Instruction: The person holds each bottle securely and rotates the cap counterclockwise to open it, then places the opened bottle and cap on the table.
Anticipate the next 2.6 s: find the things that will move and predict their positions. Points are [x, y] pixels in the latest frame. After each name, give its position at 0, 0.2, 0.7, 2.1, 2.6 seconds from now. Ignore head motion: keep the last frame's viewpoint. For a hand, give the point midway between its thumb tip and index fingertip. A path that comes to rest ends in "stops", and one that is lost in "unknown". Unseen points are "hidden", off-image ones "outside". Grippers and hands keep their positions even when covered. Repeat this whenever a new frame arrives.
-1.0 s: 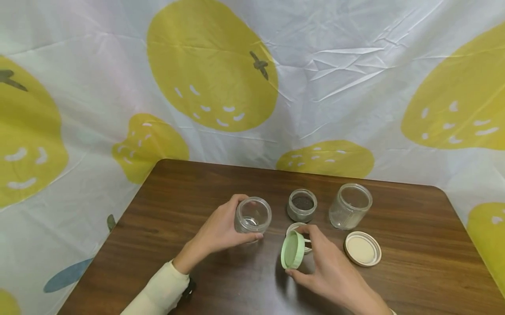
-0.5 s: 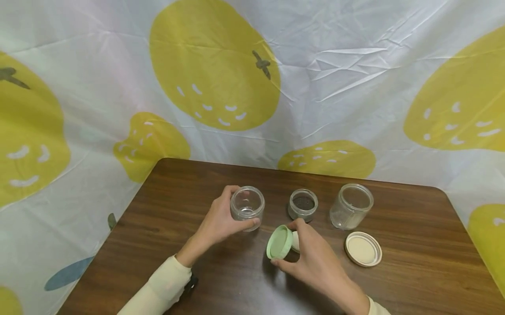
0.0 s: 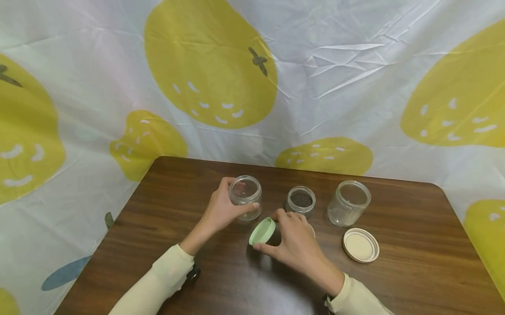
clear plastic jar: [245, 198] [249, 193] [255, 188] [257, 191] [255, 193]
light green lid: [263, 232] [261, 231] [250, 227] stops
left hand: [251, 191] [254, 188] [259, 183] [261, 187] [259, 188]
right hand: [266, 230] [264, 229] [255, 220] [260, 225] [259, 225]

